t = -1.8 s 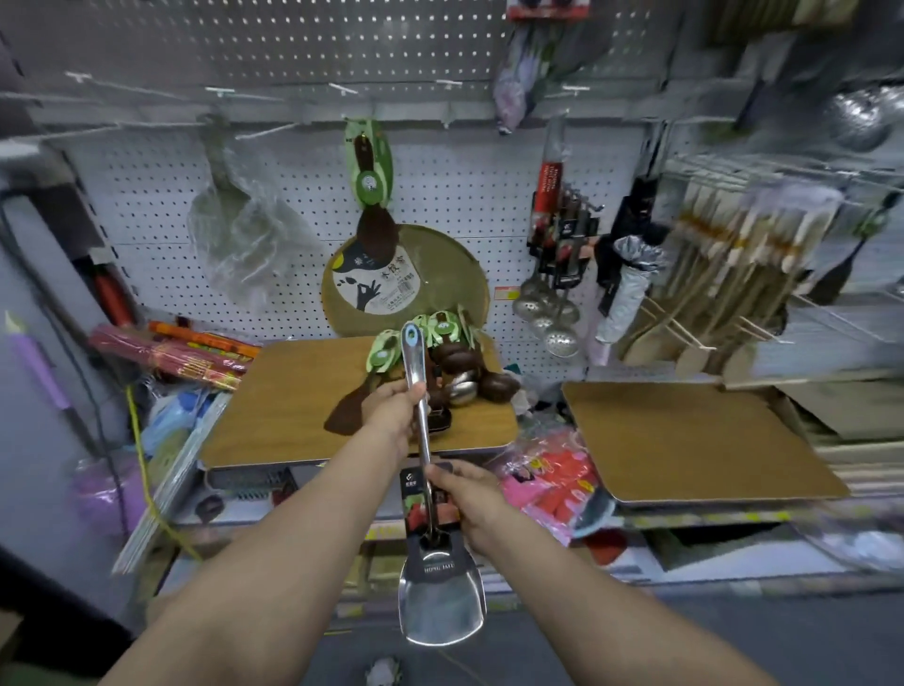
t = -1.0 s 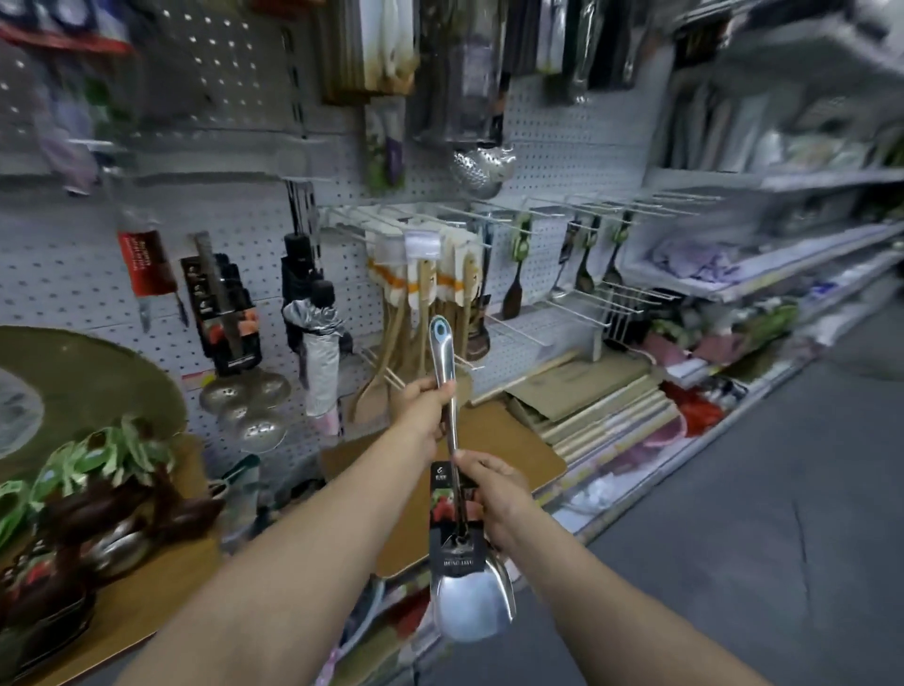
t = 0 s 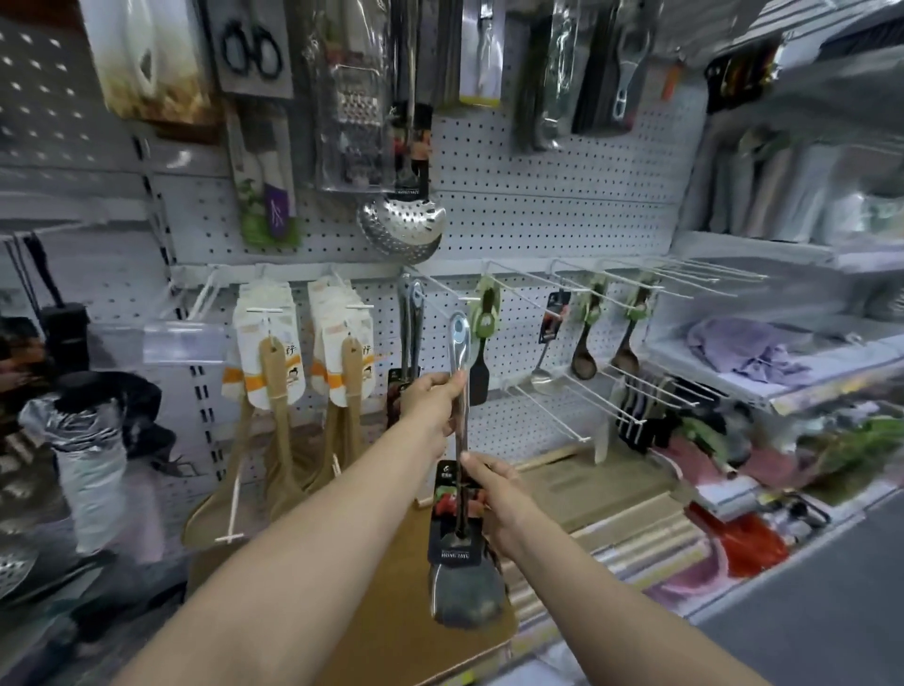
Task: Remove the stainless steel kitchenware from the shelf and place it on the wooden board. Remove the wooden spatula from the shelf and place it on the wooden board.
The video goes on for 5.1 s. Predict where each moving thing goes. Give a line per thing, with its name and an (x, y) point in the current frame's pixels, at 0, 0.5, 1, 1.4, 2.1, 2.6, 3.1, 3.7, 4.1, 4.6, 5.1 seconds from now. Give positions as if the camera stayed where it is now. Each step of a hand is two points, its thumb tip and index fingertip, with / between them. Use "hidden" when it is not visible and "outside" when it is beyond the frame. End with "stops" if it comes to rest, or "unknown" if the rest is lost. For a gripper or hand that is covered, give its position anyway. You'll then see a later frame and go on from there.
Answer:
stainless steel spatula with black label: (460, 488) (445, 473) (426, 435) (417, 408) (414, 384) stops
left hand: (465, 375)/(461, 382) (461, 366)/(454, 372) (436, 343)/(430, 348) (423, 339)/(418, 340) (410, 395)/(409, 403) (299, 571)/(280, 582) outside outside outside outside outside
right hand: (454, 460)/(457, 463) (457, 448)/(453, 450) (431, 408)/(429, 415) (419, 394)/(417, 397) (434, 408)/(433, 413) (342, 544)/(347, 544) outside outside outside outside outside

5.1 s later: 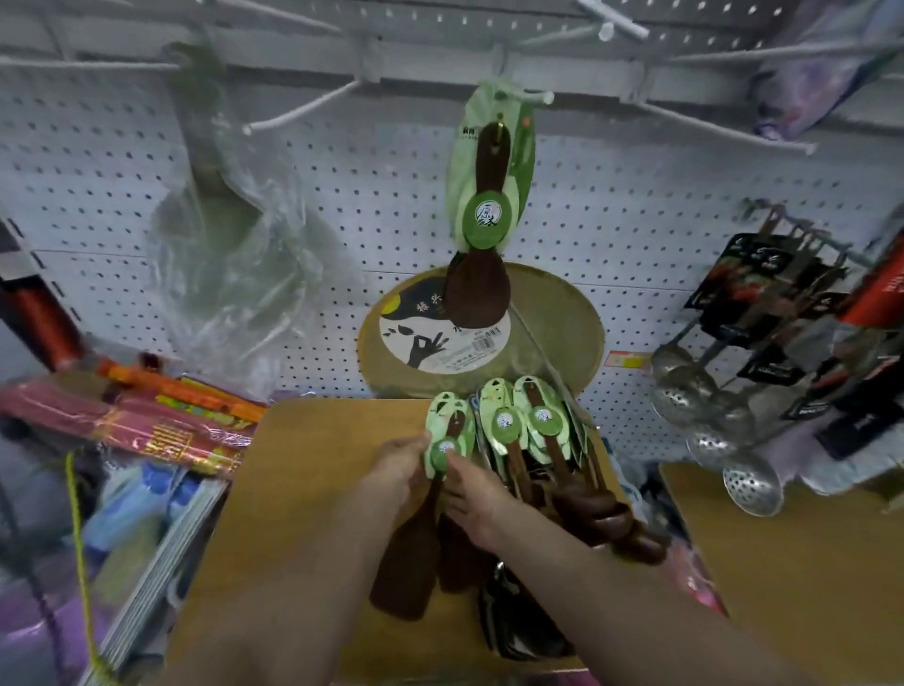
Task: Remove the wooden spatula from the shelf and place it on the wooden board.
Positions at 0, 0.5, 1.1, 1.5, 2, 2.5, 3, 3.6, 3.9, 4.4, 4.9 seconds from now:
dark wooden spatula with green tag: (429, 502) (424, 511) (411, 532) (455, 553) outside outside outside outside outside outside outside
left hand: (432, 435)/(435, 449) (421, 437)/(426, 449) (414, 444)/(408, 453) (469, 460)/(442, 457) (854, 626)/(841, 627) outside outside outside outside outside outside
right hand: (445, 453)/(440, 465) (424, 461)/(422, 486) (421, 485)/(402, 503) (464, 563)/(459, 570) outside outside outside outside outside outside outside

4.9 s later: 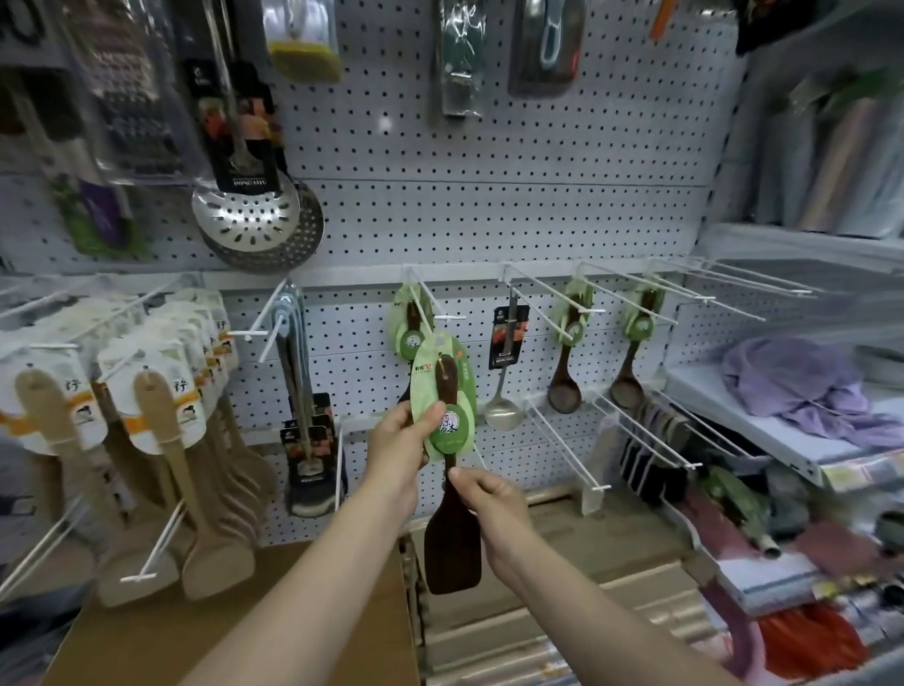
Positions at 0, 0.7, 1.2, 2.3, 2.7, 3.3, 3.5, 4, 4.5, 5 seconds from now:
dark wooden spatula with green tag: (451, 464) (442, 455) (428, 407) (406, 393) stops
left hand: (443, 407)/(441, 401) (438, 392)/(433, 387) (426, 363)/(423, 358) (351, 451)/(339, 454) (156, 643)/(148, 640) outside outside outside outside outside
right hand: (447, 472)/(443, 480) (440, 464)/(437, 471) (428, 416)/(428, 417) (386, 460)/(392, 463) (217, 632)/(230, 635) outside outside outside outside outside

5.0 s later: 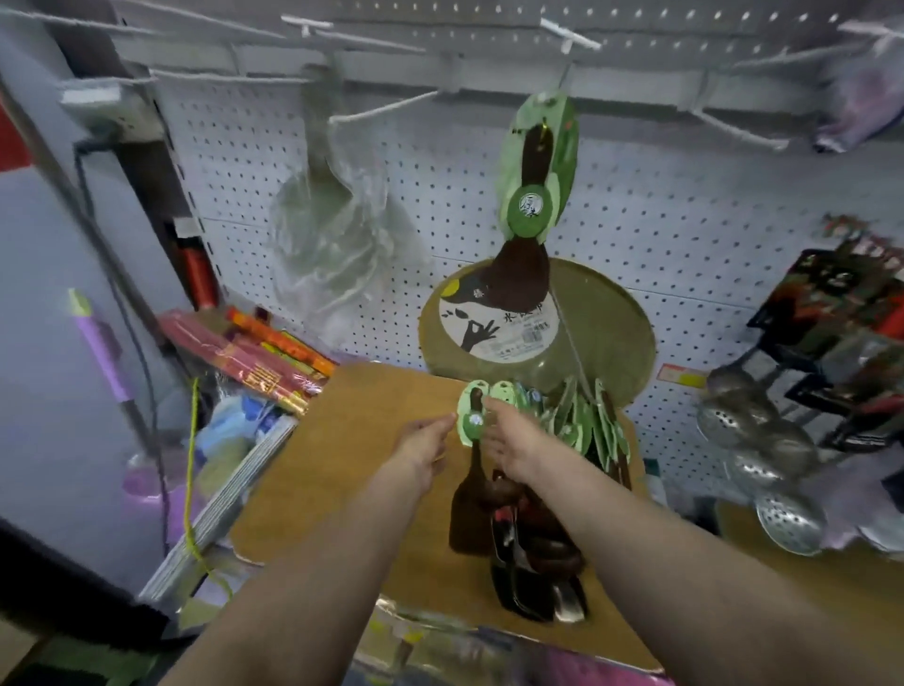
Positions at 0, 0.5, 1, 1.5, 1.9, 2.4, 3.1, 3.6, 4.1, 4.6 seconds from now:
dark wooden spatula with green tag: (475, 467) (477, 473) (442, 481) (432, 485) (434, 495) (695, 650) outside outside outside outside
left hand: (459, 418)/(450, 425) (455, 403)/(451, 413) (445, 404)/(443, 415) (437, 404)/(423, 411) (449, 404)/(436, 409) (776, 546)/(748, 528) outside outside outside outside
right hand: (476, 398)/(482, 417) (456, 403)/(454, 426) (453, 426)/(440, 438) (440, 435)/(429, 444) (439, 470)/(434, 472) (715, 677)/(725, 680) outside outside outside outside

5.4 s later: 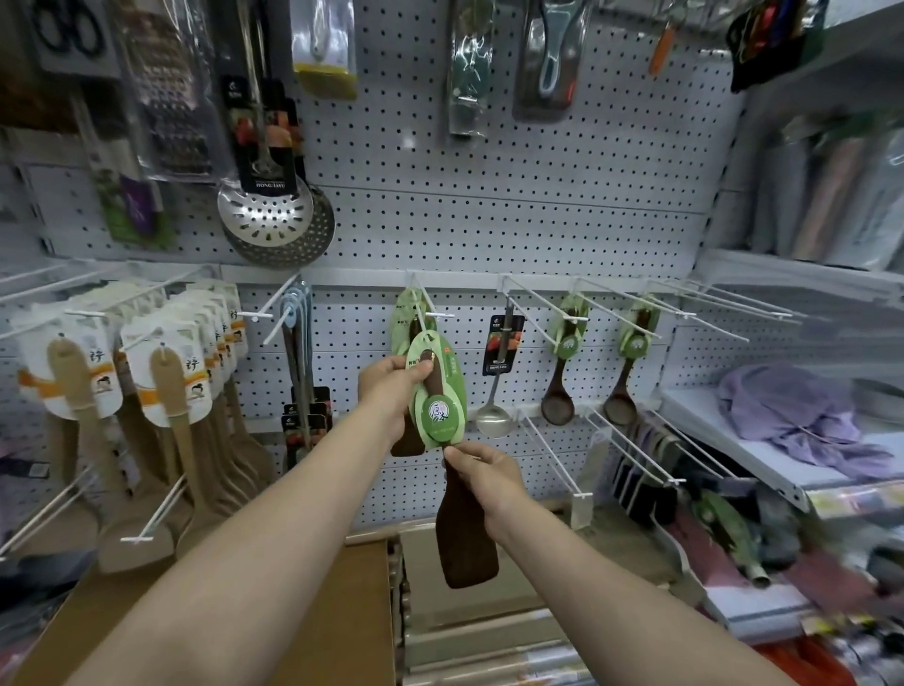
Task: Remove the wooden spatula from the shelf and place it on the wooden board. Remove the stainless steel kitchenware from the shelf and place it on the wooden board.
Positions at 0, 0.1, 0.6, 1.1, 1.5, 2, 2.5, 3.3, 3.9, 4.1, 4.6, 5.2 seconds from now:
dark wooden spatula with green tag: (451, 460) (458, 454) (463, 429) (465, 413) (465, 400) (457, 389) (451, 387) (415, 403) hidden hidden hidden hidden
left hand: (431, 368)/(424, 366) (434, 368)/(426, 366) (435, 362)/(426, 361) (434, 349)/(424, 349) (433, 341)/(424, 340) (430, 343)/(422, 339) (421, 376)/(410, 379) (210, 485)/(214, 492) outside outside outside outside
right hand: (441, 455)/(446, 452) (448, 451)/(454, 448) (468, 413)/(463, 422) (475, 394)/(466, 402) (471, 384)/(466, 394) (466, 379)/(463, 394) (468, 399)/(462, 414) (248, 480)/(265, 486) outside outside outside outside

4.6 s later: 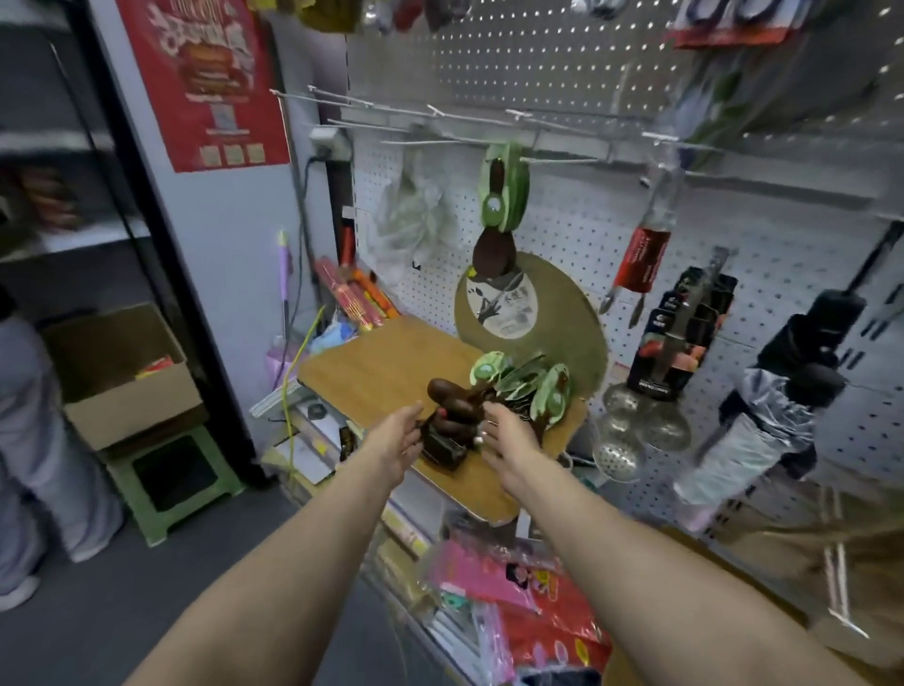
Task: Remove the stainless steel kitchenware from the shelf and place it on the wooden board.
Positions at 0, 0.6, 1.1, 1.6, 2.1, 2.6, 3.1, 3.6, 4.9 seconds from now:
dark wooden ladles with green tags: (466, 389) (466, 389) (470, 382) (452, 379) (413, 379) (413, 368) stops
stainless steel spatula with black label: hidden hidden hidden hidden (402, 323) (402, 323) (402, 323) (404, 326) (343, 318)
left hand: (423, 405)/(421, 412) (455, 346)/(450, 358) (477, 359)/(477, 379) (465, 354)/(464, 371) (432, 345)/(433, 351) (444, 336)/(444, 342) (475, 373)/(470, 389) (473, 369)/(470, 386) (451, 326)/(452, 338)
right hand: (485, 407)/(480, 414) (478, 360)/(474, 378) (483, 348)/(480, 379) (475, 342)/(465, 376) (436, 336)/(419, 357) (477, 347)/(466, 364) (494, 375)/(485, 396) (484, 368)/(476, 386) (429, 361)/(431, 366)

